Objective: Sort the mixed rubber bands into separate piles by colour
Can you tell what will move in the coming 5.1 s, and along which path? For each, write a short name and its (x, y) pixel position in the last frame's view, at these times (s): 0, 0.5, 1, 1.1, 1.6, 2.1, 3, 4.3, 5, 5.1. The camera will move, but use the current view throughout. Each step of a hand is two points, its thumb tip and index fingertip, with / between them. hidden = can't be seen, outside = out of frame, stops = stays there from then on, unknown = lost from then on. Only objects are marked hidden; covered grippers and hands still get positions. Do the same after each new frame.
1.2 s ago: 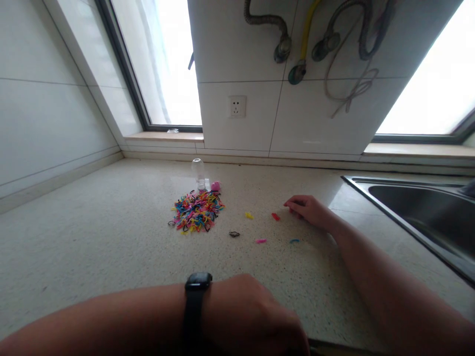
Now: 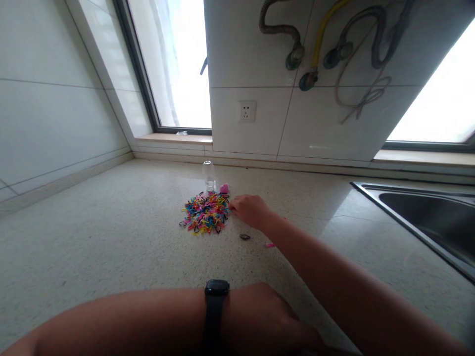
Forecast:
teal rubber band: hidden hidden hidden hidden (263, 207) (305, 245) (303, 250) stops
left hand: outside outside outside outside outside outside outside (212, 204)/(211, 204) (214, 198)/(212, 199) (214, 196)/(213, 197)
right hand: (232, 209)/(234, 210) (239, 206)/(237, 206) (227, 203)/(229, 204) (226, 203)/(228, 204) (267, 205)/(268, 210) (311, 244)/(308, 246) (302, 218)/(307, 227) stops

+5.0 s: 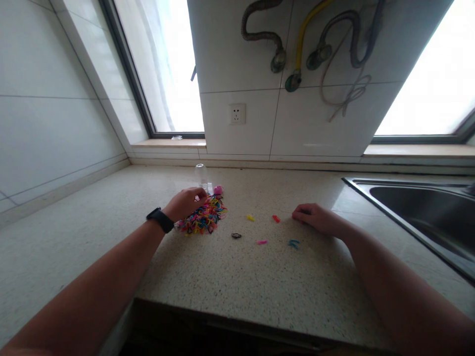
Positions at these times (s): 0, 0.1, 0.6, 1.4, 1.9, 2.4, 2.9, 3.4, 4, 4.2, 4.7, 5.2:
pink rubber band: (207, 196) (208, 195) (258, 231) (262, 241) stops
red rubber band: hidden hidden hidden hidden hidden hidden hidden hidden (216, 225) (217, 225) (219, 222) (273, 209)
left hand: (207, 199)/(206, 200) (207, 197)/(206, 199) (257, 235)/(256, 233) (260, 245)/(265, 242) outside/(322, 330) outside/(319, 334) outside/(320, 345) outside/(316, 345) outside/(319, 346) outside/(323, 347) outside/(323, 349) outside/(327, 352)
right hand: (293, 215)/(296, 222) (293, 215)/(295, 222) (292, 215)/(295, 221) (292, 215)/(295, 221) (293, 215)/(295, 222) (288, 211)/(289, 216) (224, 226)/(224, 225) (216, 225)/(221, 225) (218, 226)/(220, 225) (220, 227)/(219, 225) (222, 223)/(222, 223) (277, 212)/(277, 214)

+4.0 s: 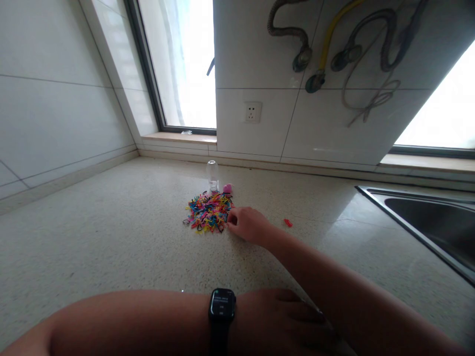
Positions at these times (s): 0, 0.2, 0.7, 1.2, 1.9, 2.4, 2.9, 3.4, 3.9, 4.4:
red rubber band: (226, 224) (227, 225) (229, 222) (285, 213) (291, 222) stops
left hand: outside outside outside outside outside outside outside (279, 247)/(288, 246) (221, 196)/(223, 193) (220, 198)/(223, 196)
right hand: (229, 226)/(231, 225) (230, 227)/(229, 225) (232, 223)/(232, 223) (289, 216)/(289, 218) (294, 221)/(293, 224) (296, 217)/(297, 222) stops

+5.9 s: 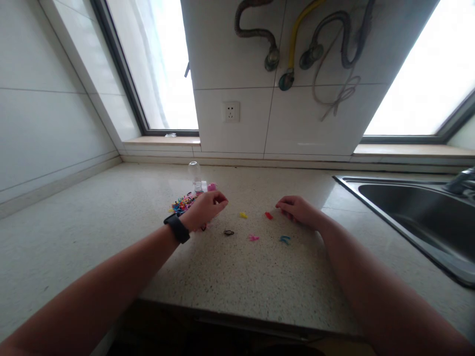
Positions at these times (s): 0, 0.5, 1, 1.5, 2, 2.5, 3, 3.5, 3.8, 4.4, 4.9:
yellow rubber band: (227, 204) (243, 215) (241, 215) (243, 213) stops
black rubber band: hidden hidden hidden hidden hidden hidden hidden (210, 209) (227, 214) (229, 236) (229, 235)
left hand: (227, 202)/(226, 204) (239, 214)/(240, 215) (238, 215)/(237, 220) (237, 217)/(242, 217) (273, 297)/(280, 293) (273, 311)/(279, 309) (215, 215)/(214, 211) (212, 213)/(210, 214) (224, 219)/(224, 219) (226, 239)/(227, 233) (226, 237)/(230, 235)

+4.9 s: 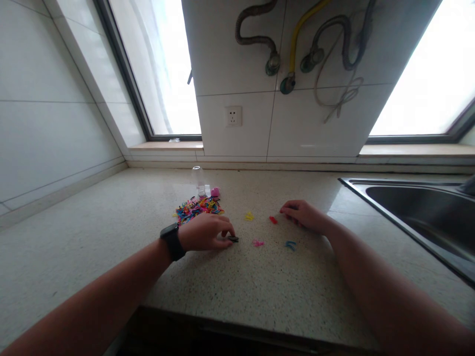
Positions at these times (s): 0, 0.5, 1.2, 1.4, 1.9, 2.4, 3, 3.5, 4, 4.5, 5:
pink rubber band: hidden hidden hidden hidden hidden hidden hidden (218, 218) (219, 216) (237, 216) (262, 238)
left hand: (230, 243)/(234, 240) (228, 240)/(235, 240) (230, 237)/(233, 238) (232, 242)/(235, 243) (225, 249)/(224, 245) (229, 239)/(234, 238) (273, 326)/(280, 318) stops
right hand: (280, 211)/(282, 216) (280, 210)/(282, 216) (280, 210)/(282, 216) (279, 211)/(282, 216) (280, 211)/(282, 216) (281, 211)/(282, 216) (280, 211)/(282, 216) (270, 196)/(268, 196) (222, 217)/(223, 215) (237, 216)/(238, 217) (265, 236)/(264, 239)

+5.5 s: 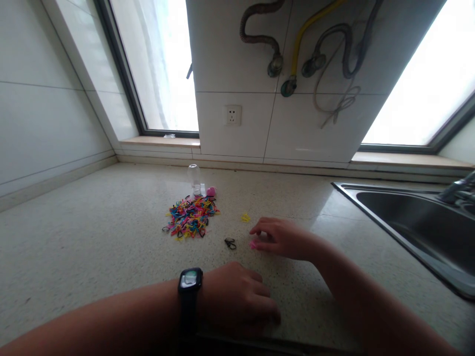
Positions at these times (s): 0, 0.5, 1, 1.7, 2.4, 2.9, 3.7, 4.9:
yellow rubber band: hidden hidden hidden hidden (220, 213) (224, 209) (247, 217) (246, 217)
left hand: (269, 330)/(276, 323) (268, 328)/(275, 321) (266, 330)/(274, 322) (245, 252)/(252, 252) (219, 213)/(222, 213) (223, 208)/(224, 209) (240, 220)/(248, 216) (270, 322)/(284, 327)
right hand: (257, 247)/(251, 237) (255, 245)/(253, 243) (276, 210)/(273, 212) (278, 211)/(275, 213) (277, 212)/(275, 215) (277, 212)/(274, 214) (275, 213)/(274, 215) (262, 199)/(260, 199)

